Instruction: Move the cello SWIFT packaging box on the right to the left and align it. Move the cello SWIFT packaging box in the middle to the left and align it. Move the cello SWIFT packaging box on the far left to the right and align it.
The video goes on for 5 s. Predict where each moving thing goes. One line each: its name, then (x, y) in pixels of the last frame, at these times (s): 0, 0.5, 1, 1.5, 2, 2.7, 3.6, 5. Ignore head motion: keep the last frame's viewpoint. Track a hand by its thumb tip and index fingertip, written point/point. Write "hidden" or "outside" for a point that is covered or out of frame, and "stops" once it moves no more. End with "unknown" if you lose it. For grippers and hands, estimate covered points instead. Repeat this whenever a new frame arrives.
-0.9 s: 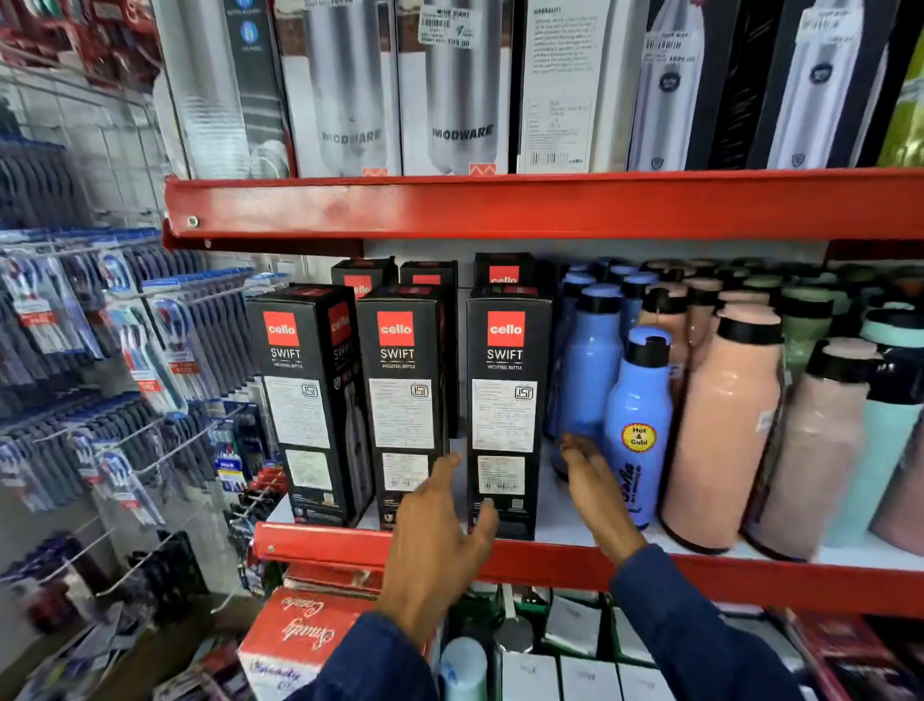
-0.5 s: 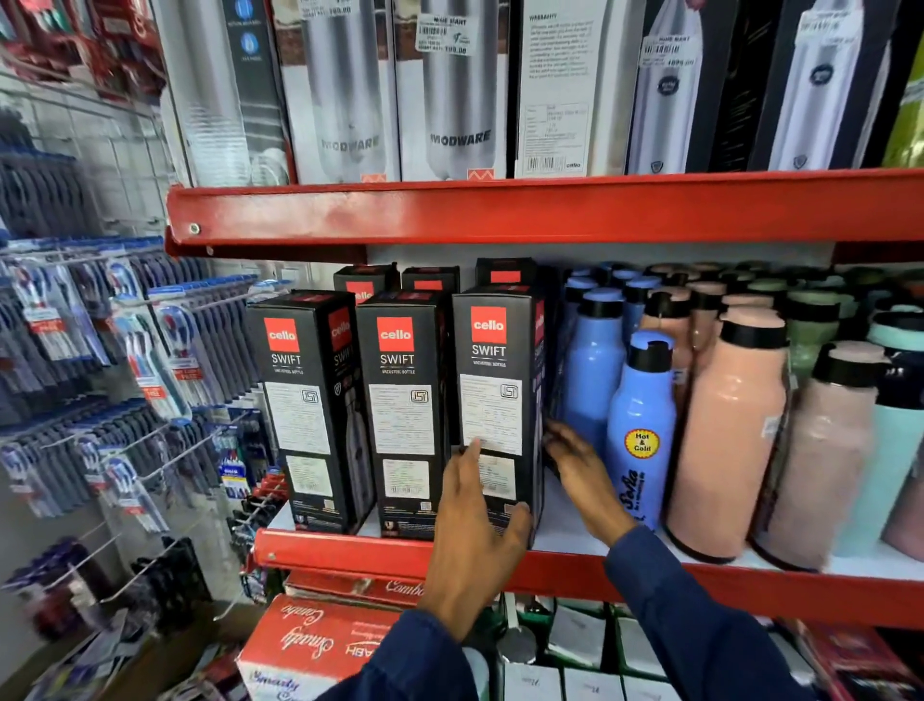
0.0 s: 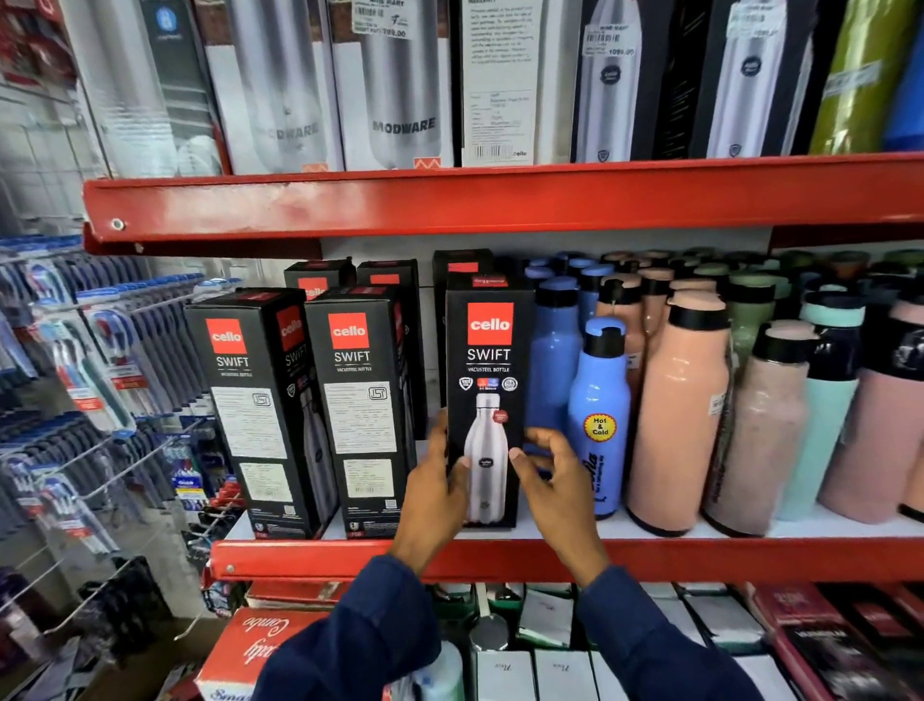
black cello SWIFT box: (362, 412) (362, 412) (362, 412) (330, 382) (367, 384) (381, 407) stops
black cello SWIFT box: (263, 413) (263, 413) (263, 413) (263, 413) (263, 413) (263, 413) (234, 395) (264, 408)
left hand: (462, 458)/(443, 408) (455, 492)/(438, 448) (382, 488)/(332, 454) (393, 487)/(315, 430) (343, 483)/(332, 412) (348, 500)/(343, 465) (252, 475)/(194, 409) (243, 518)/(240, 499)
right hand: (514, 453)/(522, 432) (532, 474)/(533, 455) (407, 479)/(412, 442) (409, 469)/(386, 438) (393, 474)/(400, 433) (410, 498)/(419, 459) (286, 469)/(291, 436) (295, 525)/(302, 499)

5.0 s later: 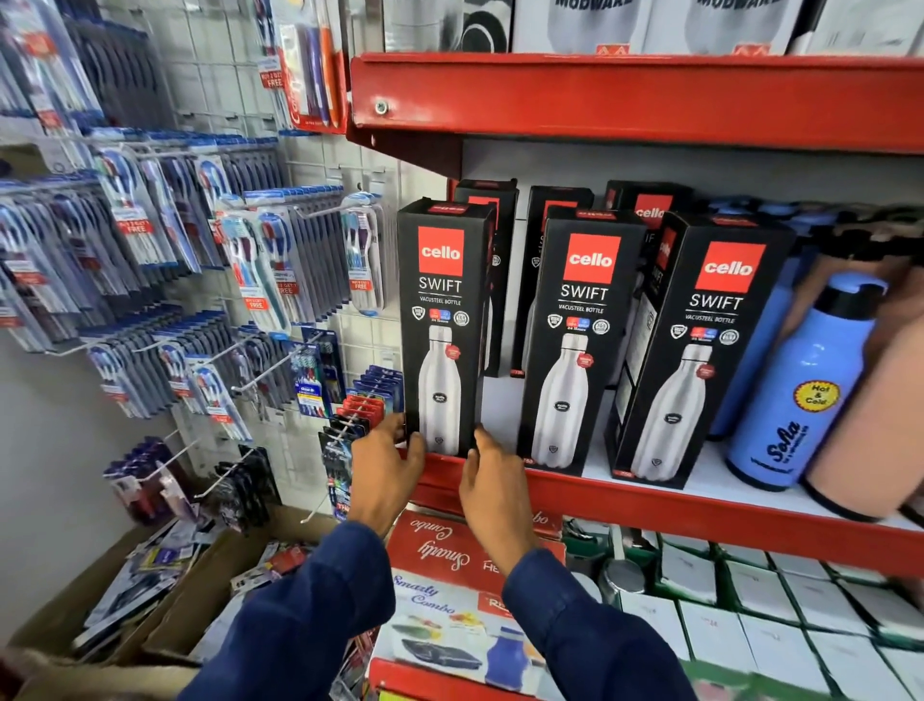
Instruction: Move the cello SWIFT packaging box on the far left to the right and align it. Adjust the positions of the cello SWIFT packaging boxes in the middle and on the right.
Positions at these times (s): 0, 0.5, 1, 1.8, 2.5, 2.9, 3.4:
left hand: (415, 432)/(406, 414) (407, 438)/(393, 405) (539, 456)/(501, 408) (531, 459)/(509, 416) (646, 469)/(615, 419) (652, 454)/(633, 413) (645, 469)/(612, 424)
right hand: (472, 447)/(472, 423) (496, 471)/(498, 436) (594, 472)/(610, 438) (592, 477)/(591, 429) (706, 479)/(731, 438) (702, 480)/(696, 426) (700, 494)/(687, 435)

